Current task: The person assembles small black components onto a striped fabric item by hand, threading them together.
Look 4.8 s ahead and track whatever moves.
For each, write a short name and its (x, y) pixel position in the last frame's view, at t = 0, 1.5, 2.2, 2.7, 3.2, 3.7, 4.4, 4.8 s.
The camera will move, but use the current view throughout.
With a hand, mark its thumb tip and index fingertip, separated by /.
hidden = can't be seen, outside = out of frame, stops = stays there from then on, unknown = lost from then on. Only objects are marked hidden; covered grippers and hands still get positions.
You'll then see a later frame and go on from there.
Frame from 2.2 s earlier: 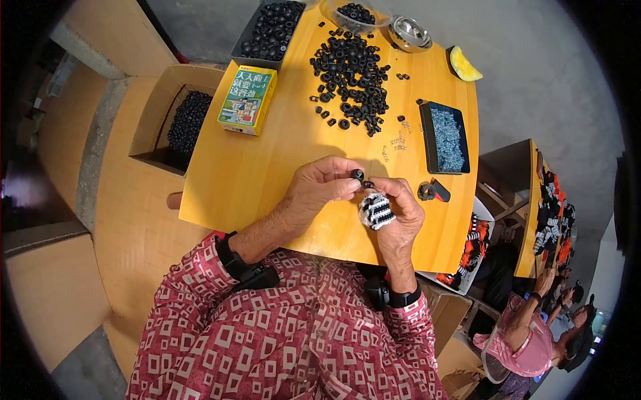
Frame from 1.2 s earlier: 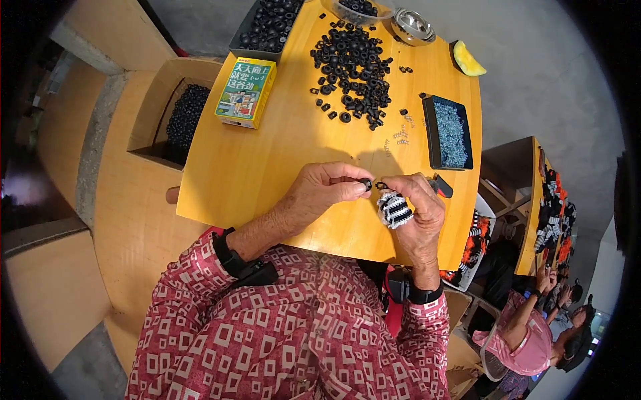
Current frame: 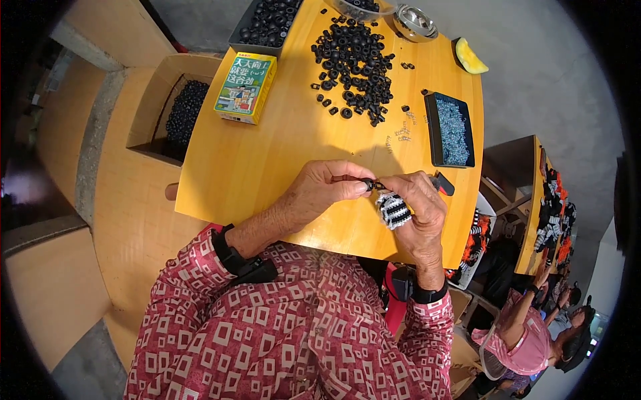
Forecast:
black-and-white striped knit piece: (394, 210) (373, 215) (383, 215) (385, 214) (377, 209) (368, 213) (363, 208) (363, 209)
small black plastic plunger: (379, 185) (369, 189) (369, 194) (370, 192) (364, 186) (365, 186) (366, 181) hidden
right hand: (387, 201)/(384, 180) (363, 200)/(372, 180) (371, 204)/(371, 187) (373, 204)/(371, 187) (364, 199)/(365, 177) (357, 200)/(365, 177) (371, 198)/(376, 172) (372, 202)/(375, 187)

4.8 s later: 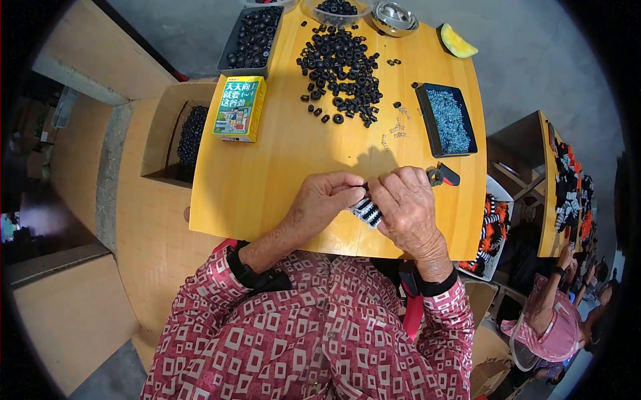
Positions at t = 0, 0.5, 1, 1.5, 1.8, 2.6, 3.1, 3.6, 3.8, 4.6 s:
left hand: (360, 194)/(365, 186) (360, 191)/(366, 188) (360, 198)/(364, 195) (360, 197)/(364, 195) (361, 200)/(367, 198) (361, 195)/(364, 196) (362, 202)/(361, 197) (363, 202)/(362, 196) stops
right hand: (376, 203)/(375, 188) (371, 199)/(372, 177) (374, 206)/(375, 190) (377, 207)/(381, 197) (377, 207)/(382, 197) (375, 205)/(384, 201) (373, 210)/(382, 205) stops

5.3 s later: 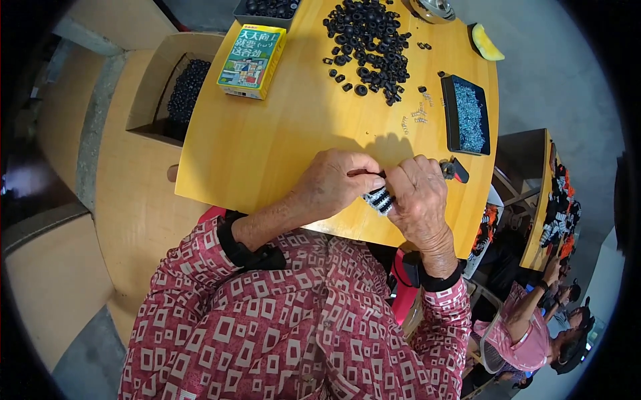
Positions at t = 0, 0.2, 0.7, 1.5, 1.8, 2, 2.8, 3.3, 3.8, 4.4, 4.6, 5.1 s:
black-and-white striped knit piece: (379, 200) (379, 202) (380, 200) (375, 206) (379, 204) (378, 206) (368, 205) (383, 192) (376, 198) (356, 201) (355, 200) (372, 189)
left hand: (376, 183)/(371, 176) (377, 184)/(373, 177) (372, 184)/(378, 155) (370, 189)/(376, 144) (373, 189)/(376, 142) (372, 189)/(376, 143) (394, 143)/(410, 155) (388, 168)/(387, 169) (376, 180)/(372, 185) (387, 139)/(398, 146) (385, 139)/(398, 141) (372, 171)/(376, 156)
right hand: (388, 193)/(391, 180) (389, 192)/(391, 183) (389, 195)/(392, 183) (384, 196)/(389, 191) (387, 197)/(390, 190) (385, 200)/(388, 190) (371, 191)/(374, 175) (385, 174)/(400, 174) (384, 188)/(392, 184) (356, 186)/(366, 180) (354, 187)/(364, 178) (379, 177)/(389, 170)

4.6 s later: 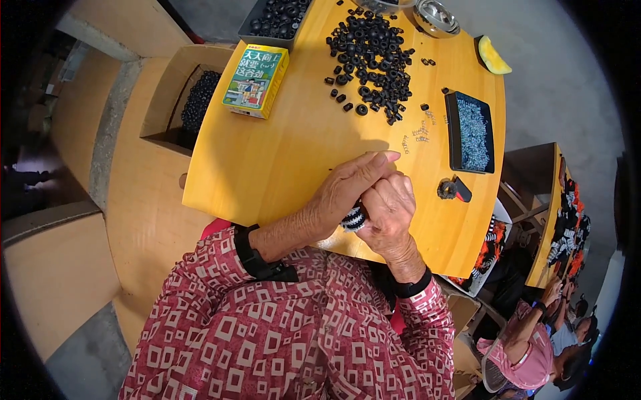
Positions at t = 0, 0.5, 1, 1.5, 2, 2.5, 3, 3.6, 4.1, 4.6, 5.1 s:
black-and-white striped knit piece: (354, 218) (370, 207) (372, 212) (403, 196) (407, 191) (417, 208) (386, 223) (377, 227) (378, 227) (432, 159) (434, 153)
round black plastic shell: hidden (377, 182) (375, 162) (379, 142) (383, 125) (383, 157) (377, 192) hidden hidden (367, 197) (367, 195)
left hand: (381, 160)/(397, 160) (370, 190)/(376, 175) (366, 195)/(369, 185) (354, 156)/(362, 140) (377, 142)/(389, 125) (383, 155)/(386, 152) (373, 188)/(375, 186) (365, 193)/(368, 193) (367, 199)/(371, 194) (363, 196)/(371, 192) (362, 192)/(369, 188)
right hand: (353, 205)/(362, 197) (377, 196)/(387, 189) (382, 206)/(382, 199) (403, 187)/(410, 183) (409, 185)/(413, 175) (412, 198)/(420, 184) (379, 210)/(388, 196) (369, 216)/(376, 201) (371, 215)/(375, 200) (435, 150)/(436, 135) (430, 143)/(432, 139)

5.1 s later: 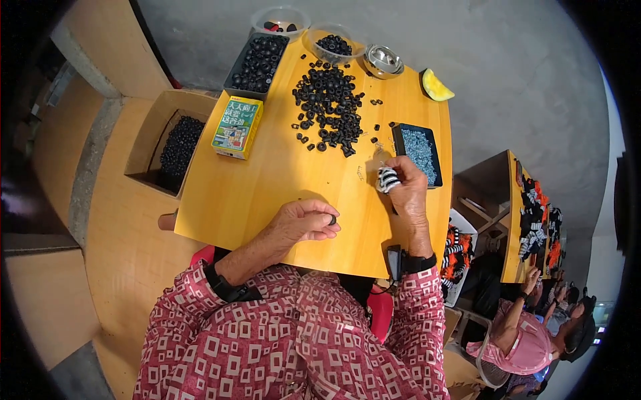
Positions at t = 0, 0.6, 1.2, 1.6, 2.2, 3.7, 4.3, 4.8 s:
black-and-white striped knit piece: (388, 179) (395, 188) (394, 197) (383, 216) (376, 225) (378, 140) (379, 207) (365, 228)
round black plastic shell: (333, 220) (335, 198) (334, 199) (347, 196) (355, 200) (334, 186) (339, 193) (350, 196)
small black plastic plunger: (377, 127) (377, 127) (377, 127) (377, 127) (377, 127) (371, 122) (364, 162) (355, 204)
left hand: (327, 217)/(334, 214) (332, 198)/(338, 194) (330, 198)/(336, 194) (342, 194)/(347, 191) (348, 198)/(353, 197) (328, 184)/(334, 182) (333, 192)/(337, 187) (344, 194)/(347, 192)
right hand: (383, 172)/(385, 168) (389, 180)/(389, 170) (387, 185)/(388, 171) (374, 205)/(372, 193) (367, 215)/(365, 203) (382, 137)/(375, 123) (371, 201)/(369, 193) (354, 215)/(361, 200)

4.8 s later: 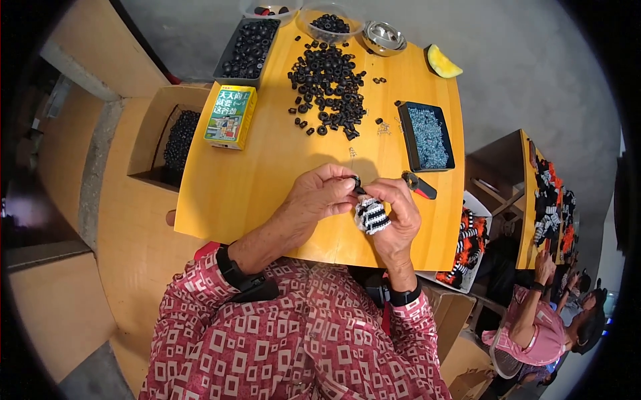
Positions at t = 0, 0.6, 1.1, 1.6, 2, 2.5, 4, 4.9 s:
black-and-white striped knit piece: (373, 216) (366, 220) (380, 221) (378, 222) (370, 222) (375, 221) (387, 229) (384, 242)
round black plastic shell: (356, 182) (354, 182) (369, 182) (370, 183) (365, 188) (369, 183) (373, 204) (369, 219)
small black plastic plunger: (361, 191) (358, 194) (375, 196) (375, 195) (370, 199) (375, 195) (380, 204) (375, 219)
left hand: (348, 181)/(352, 177) (352, 186)/(354, 175) (366, 189)/(368, 179) (367, 184)/(368, 178) (364, 189)/(365, 183) (369, 186)/(371, 180) (368, 209)/(374, 200) (366, 222)/(372, 214)
right hand: (360, 202)/(367, 187) (361, 205)/(367, 191) (373, 210)/(379, 194) (369, 206)/(379, 192) (369, 210)/(377, 196) (375, 206)/(384, 195) (386, 222)/(386, 196) (384, 238)/(381, 213)

